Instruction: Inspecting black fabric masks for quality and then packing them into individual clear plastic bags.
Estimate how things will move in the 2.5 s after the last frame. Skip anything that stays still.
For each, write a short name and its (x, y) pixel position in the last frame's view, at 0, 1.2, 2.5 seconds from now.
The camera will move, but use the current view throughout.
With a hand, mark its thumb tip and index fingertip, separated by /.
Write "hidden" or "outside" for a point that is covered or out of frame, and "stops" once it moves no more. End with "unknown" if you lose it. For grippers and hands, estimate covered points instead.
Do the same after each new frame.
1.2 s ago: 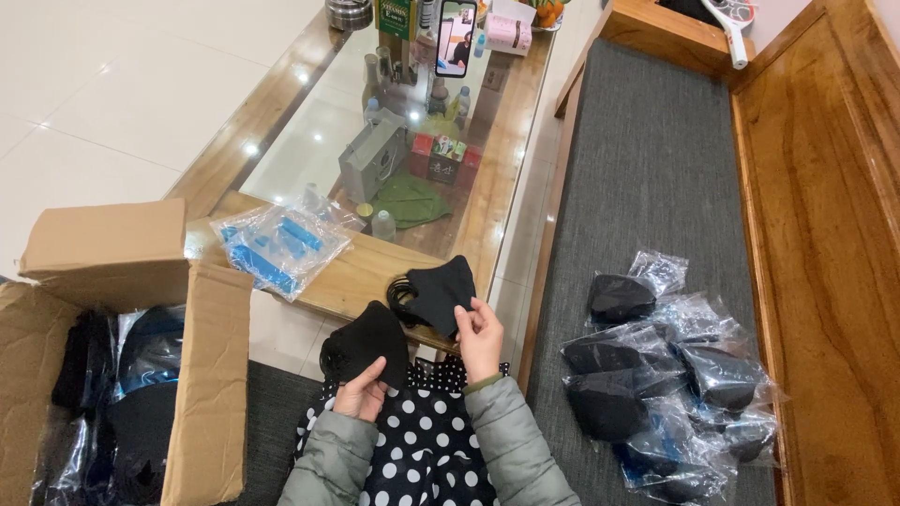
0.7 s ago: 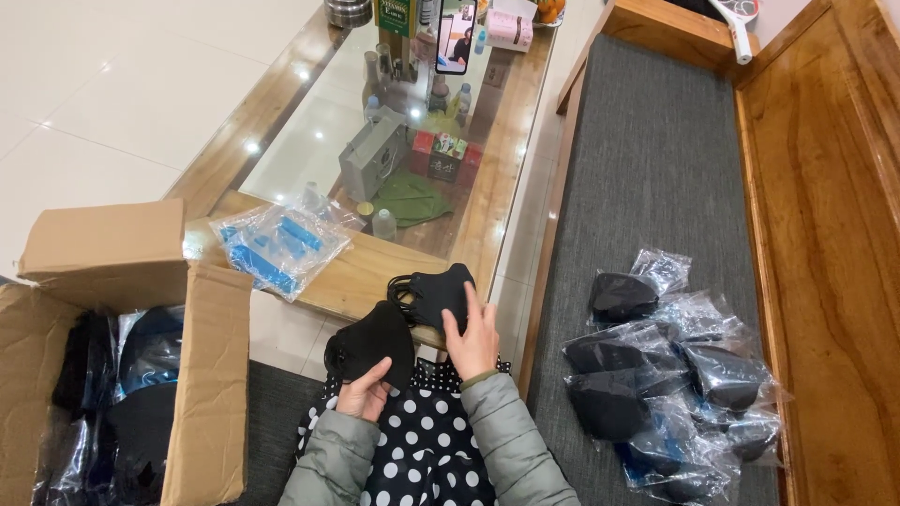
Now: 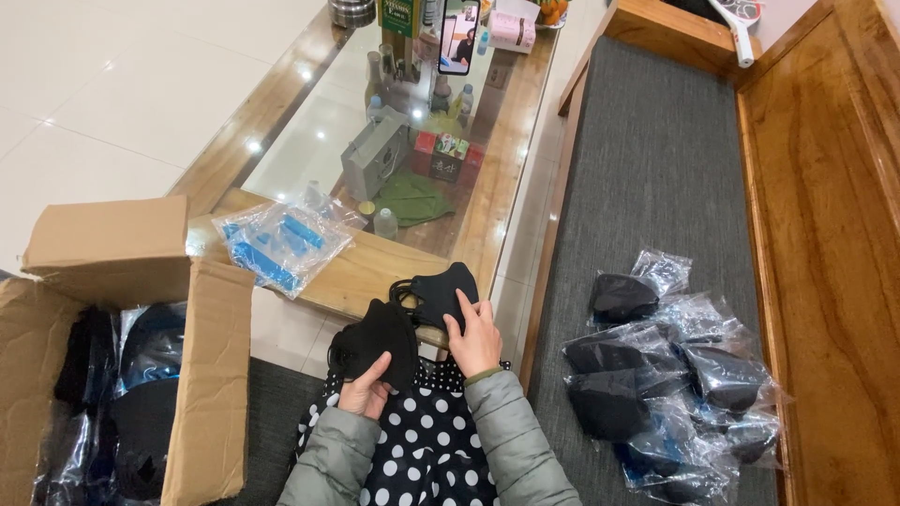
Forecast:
black fabric mask: hidden (404, 333) (444, 292)
right hand: (447, 315)/(459, 290) (412, 351)/(416, 339) (466, 309)/(475, 290)

